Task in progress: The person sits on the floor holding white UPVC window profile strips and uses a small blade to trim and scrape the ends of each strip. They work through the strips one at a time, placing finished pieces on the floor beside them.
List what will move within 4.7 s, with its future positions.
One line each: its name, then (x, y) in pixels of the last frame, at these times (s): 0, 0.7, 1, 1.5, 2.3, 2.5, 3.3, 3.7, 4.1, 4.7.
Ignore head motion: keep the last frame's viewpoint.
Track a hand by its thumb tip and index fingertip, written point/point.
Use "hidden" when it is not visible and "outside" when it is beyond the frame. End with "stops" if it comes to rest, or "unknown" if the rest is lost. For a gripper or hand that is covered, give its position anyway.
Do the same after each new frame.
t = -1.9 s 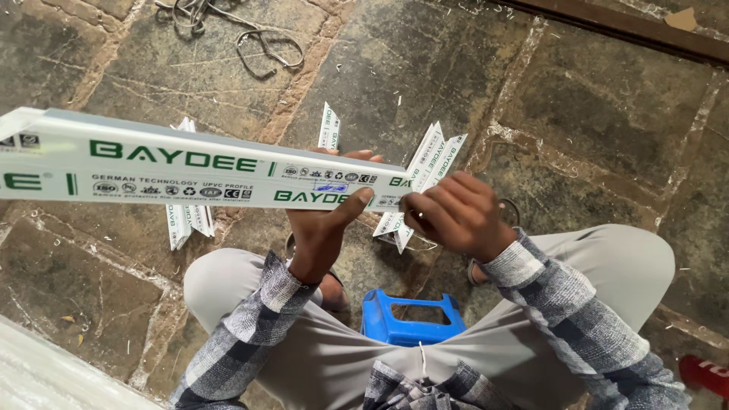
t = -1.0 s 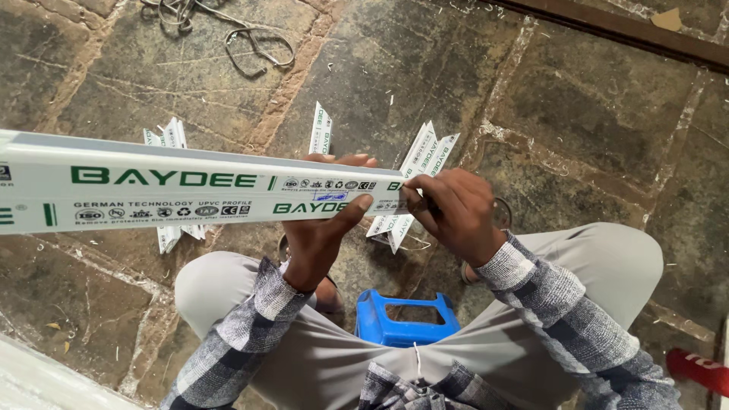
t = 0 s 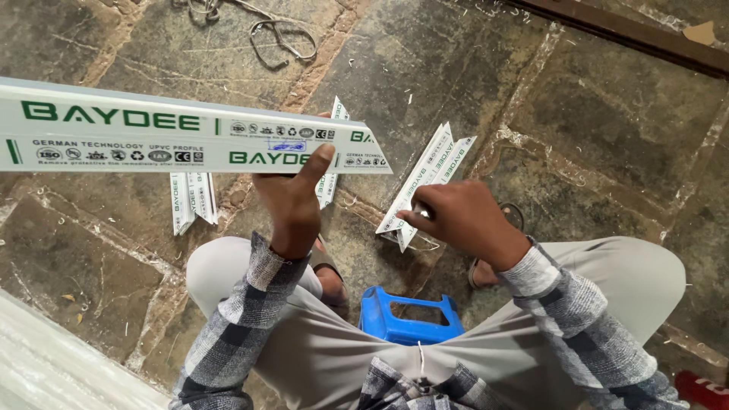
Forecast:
white mitred UPVC profile strip: (188, 137) (313, 176) (333, 181) (281, 121) (335, 163) (342, 176) (350, 200) (357, 213) (358, 218) (362, 228)
small scraping blade: (420, 210) hidden hidden hidden hidden hidden hidden (429, 195) (415, 157) (393, 170)
left hand: (329, 150)/(319, 125) (368, 185)/(331, 145) (373, 185)/(340, 151) (384, 182)/(379, 152) (360, 155)/(340, 126) (367, 162)/(352, 136) (365, 155)/(365, 146) (346, 135)/(363, 165) (352, 138)/(369, 173) (369, 150)/(373, 167)
right hand: (406, 220)/(428, 214) (642, 386)/outside (657, 400)/outside (468, 217)/(487, 214) unknown

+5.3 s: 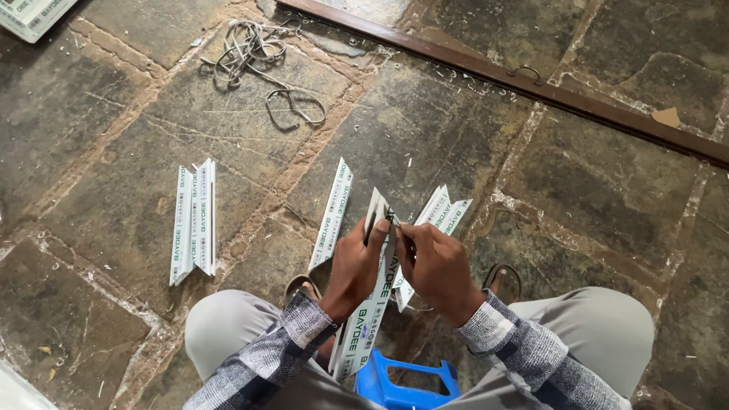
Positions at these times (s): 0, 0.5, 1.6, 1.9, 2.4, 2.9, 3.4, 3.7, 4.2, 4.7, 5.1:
white mitred UPVC profile strip: (369, 290) (372, 293) (362, 278) (366, 283) (376, 282) (378, 284) (378, 283) (378, 282) (381, 280) (388, 284) (402, 295)
small scraping blade: (404, 236) (405, 235) (424, 235) (428, 235) (419, 240) (420, 240) (420, 241) (419, 240) (435, 246) (430, 247) (471, 230)
left hand: (381, 221)/(382, 234) (383, 222)/(383, 238) (343, 209)/(357, 230) (357, 215)/(366, 235) (372, 219)/(380, 239) (375, 221)/(383, 242) (376, 222)/(383, 239) (376, 222)/(380, 240) (385, 224)/(391, 240) (398, 228)/(396, 238) (422, 239)/(418, 243)
right hand: (395, 236)/(404, 229) (397, 238)/(406, 231) (412, 252)/(417, 245) (432, 243)/(425, 239) (424, 248)/(422, 242) (424, 250)/(423, 244) (424, 250)/(423, 244) (423, 249)/(421, 242) (426, 245)/(429, 230) (426, 249)/(428, 238) (457, 224)/(461, 216)

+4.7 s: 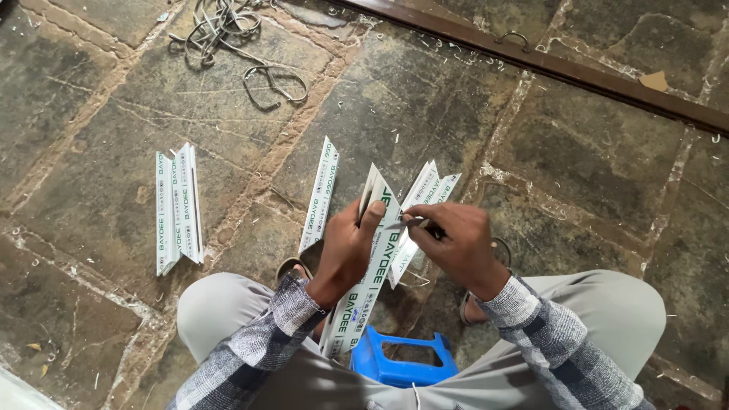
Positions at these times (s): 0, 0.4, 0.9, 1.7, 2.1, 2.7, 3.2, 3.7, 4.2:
white mitred UPVC profile strip: (370, 262) (384, 272) (382, 263) (279, 206) (295, 212) (288, 241) (299, 237) (306, 224) (377, 220)
small scraping blade: (412, 222) (454, 202) (514, 153) hidden hidden (391, 257) (398, 257) (402, 252) (399, 249)
left hand: (378, 203)/(379, 214) (404, 213)/(400, 219) (394, 200)/(392, 220) (270, 165)/(265, 172) (261, 164)/(282, 184) (215, 180)/(268, 176) (251, 190)/(271, 162) (257, 181)/(292, 162) (383, 216)/(374, 213)
right hand: (408, 224)/(410, 212) (438, 196)/(443, 188) (488, 148)/(502, 160) (500, 182)/(499, 158) (487, 175)/(488, 153) (382, 279)/(379, 282) (380, 304)/(371, 277) (380, 298)/(376, 275) (386, 266)/(399, 254)

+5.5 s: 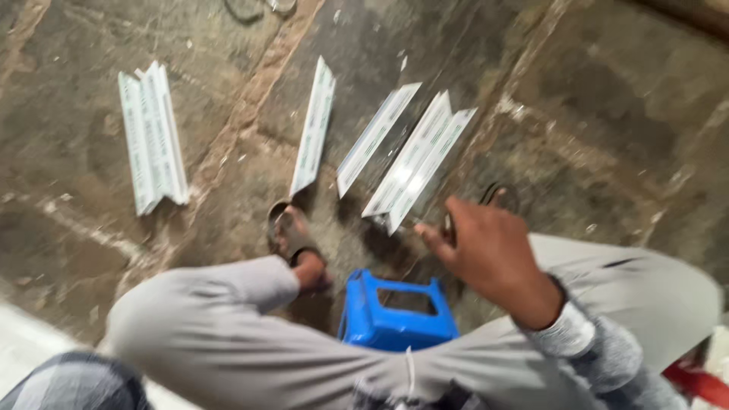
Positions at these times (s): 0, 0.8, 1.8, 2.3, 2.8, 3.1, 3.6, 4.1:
white mitred UPVC profile strip: (313, 125) (313, 125) (423, 140) (395, 211) (366, 232) (367, 252) (355, 243) (347, 249)
small scraping blade: (449, 225) (407, 259) (500, 140) (411, 215) (421, 192) (434, 179) (401, 191) (386, 188)
left hand: (339, 287)/(333, 266) (314, 133)/(264, 109) (411, 164)/(418, 131) (399, 171)/(403, 157) (373, 152)/(391, 182) (395, 187)/(386, 154) (373, 166)/(381, 153) (357, 167)/(369, 152)
right hand: (421, 232)/(459, 230) (408, 275)/(426, 256) (477, 150)/(462, 147) (411, 229)/(386, 225) (418, 205)/(433, 196) (422, 185)/(439, 177) (399, 199)/(411, 190) (387, 200)/(391, 190)

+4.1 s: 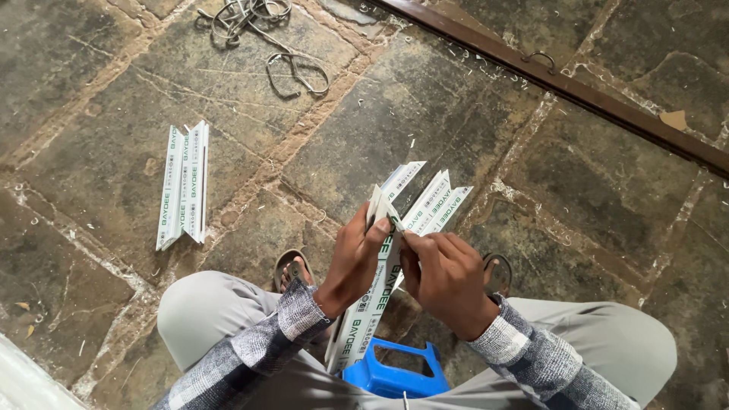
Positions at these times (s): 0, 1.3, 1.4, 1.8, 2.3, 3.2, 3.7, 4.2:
white mitred UPVC profile strip: (368, 285) (360, 279) (357, 270) (366, 275) (381, 294) stops
small scraping blade: (404, 237) (395, 227) (402, 225) (426, 214) (425, 235) (421, 245) (422, 248) (434, 267)
left hand: (383, 219)/(389, 210) (362, 199)/(370, 213) (351, 195)/(363, 207) (377, 207)/(387, 203) (408, 229)/(409, 221) (411, 230)/(411, 218) stops
right hand: (404, 247)/(409, 238) (406, 252)/(407, 239) (413, 250)/(415, 245) (436, 228)/(434, 220) (425, 241)/(422, 216) (427, 241)/(421, 222) (429, 240)/(422, 227) (431, 247)/(425, 220)

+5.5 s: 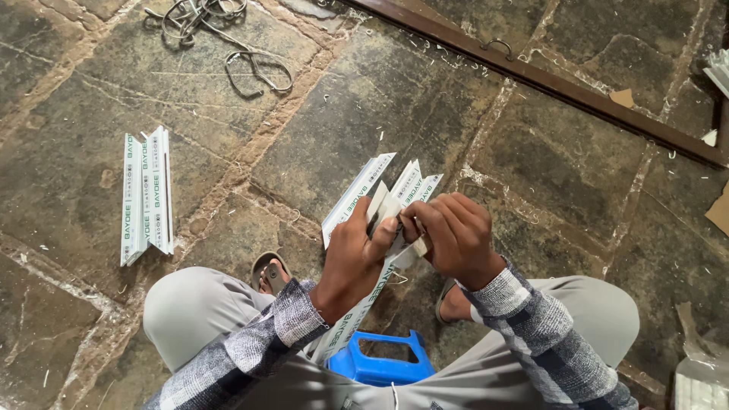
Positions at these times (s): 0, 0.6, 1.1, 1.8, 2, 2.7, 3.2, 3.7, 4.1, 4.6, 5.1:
white mitred UPVC profile strip: (359, 290) (350, 257) (326, 227) (283, 165) (238, 159) (215, 179) (216, 178) (193, 165) (160, 152) (187, 154) (190, 153)
small scraping blade: (415, 245) (400, 233) (432, 230) (427, 223) (451, 202) (400, 202) (394, 201) (387, 198) (392, 208) (393, 215) (403, 209)
left hand: (392, 217)/(382, 208) (354, 192)/(358, 194) (265, 143)/(299, 156) (344, 194)/(371, 184) (328, 180)/(335, 160) (339, 192)/(327, 162) (341, 192)/(334, 164) (323, 181)/(324, 161) (276, 167)/(275, 149) (293, 173)/(300, 159) (311, 179)/(319, 164)
right hand: (402, 216)/(413, 208) (400, 221)/(409, 214) (411, 231)/(437, 239) (398, 254)/(406, 232) (435, 216)/(442, 217) (404, 211)/(406, 192) (398, 212)/(401, 191) (390, 219)/(391, 188) (399, 220)/(394, 204) (403, 225)/(389, 235) (409, 222)/(400, 221)

